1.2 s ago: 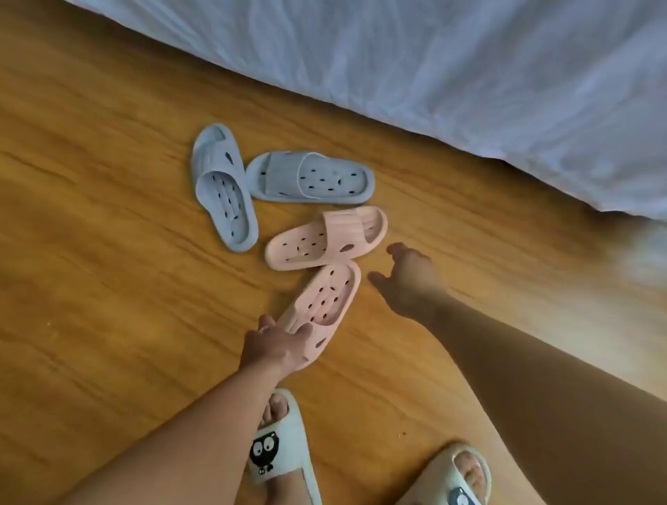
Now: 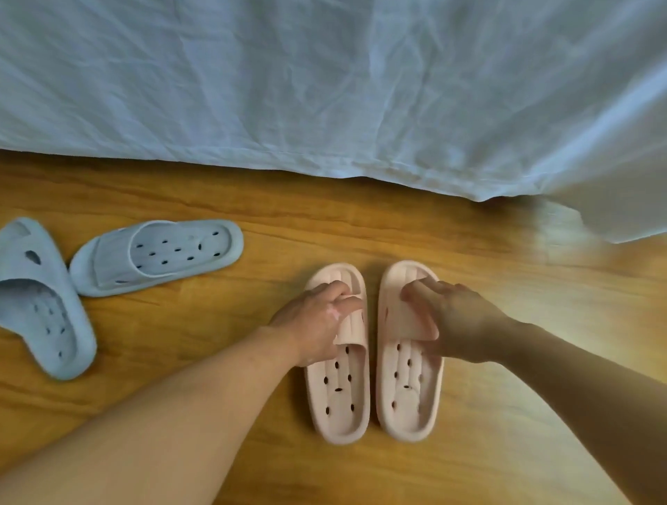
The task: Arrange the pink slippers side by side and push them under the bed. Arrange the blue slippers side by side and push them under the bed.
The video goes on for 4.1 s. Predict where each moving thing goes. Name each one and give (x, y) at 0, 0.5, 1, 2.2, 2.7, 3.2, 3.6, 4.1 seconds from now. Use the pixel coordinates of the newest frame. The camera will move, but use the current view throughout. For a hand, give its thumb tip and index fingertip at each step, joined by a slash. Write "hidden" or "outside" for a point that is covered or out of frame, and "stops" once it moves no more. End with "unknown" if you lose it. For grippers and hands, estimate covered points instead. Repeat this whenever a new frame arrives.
pink slipper: (338, 352) (342, 344) (351, 308) (442, 316) (469, 293) (465, 276) (466, 270) (466, 270)
pink slipper: (410, 350) (405, 360) (390, 373) (386, 311) (415, 280) (409, 263) stops
left hand: (337, 344)/(362, 300) (358, 386)/(343, 366) (352, 371)/(353, 336) (382, 339)/(359, 286) (414, 314)/(393, 253) (410, 296)/(387, 238) (394, 300)/(366, 248) (107, 330)/(104, 297)
right hand: (419, 344)/(403, 295) (380, 334)/(363, 274) (395, 330)/(406, 301) (435, 344)/(459, 300) (453, 328)/(509, 281) (450, 305)/(505, 262) (457, 315)/(479, 280) (257, 322)/(254, 289)

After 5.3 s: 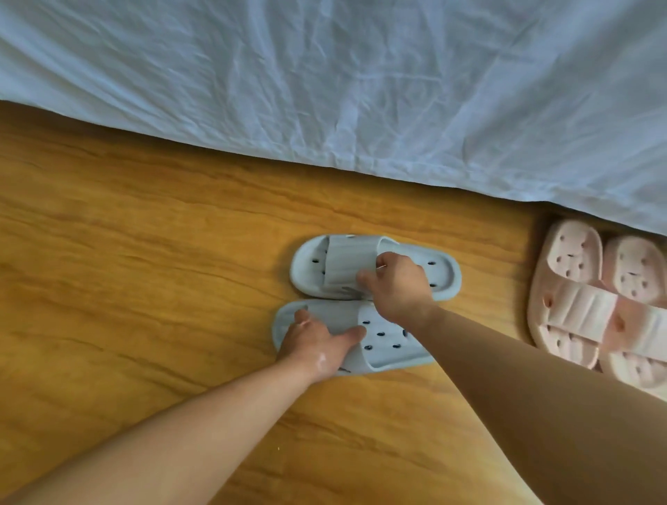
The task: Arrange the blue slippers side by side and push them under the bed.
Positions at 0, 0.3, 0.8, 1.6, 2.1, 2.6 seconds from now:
blue slipper: (356, 336) (368, 342) (401, 336) (425, 289) (416, 257) (414, 262)
blue slipper: (373, 268) (375, 270) (361, 288) (365, 269) (356, 238) (353, 243)
left hand: (364, 325)/(306, 313) (335, 294)/(337, 256) (366, 308)/(364, 277) (372, 304)/(346, 243) (364, 266)/(334, 213) (356, 272)/(331, 218)
right hand: (364, 273)/(373, 281) (375, 318)/(394, 310) (423, 358)/(426, 360) (428, 318)/(463, 300) (419, 277)/(448, 269) (418, 283)/(450, 272)

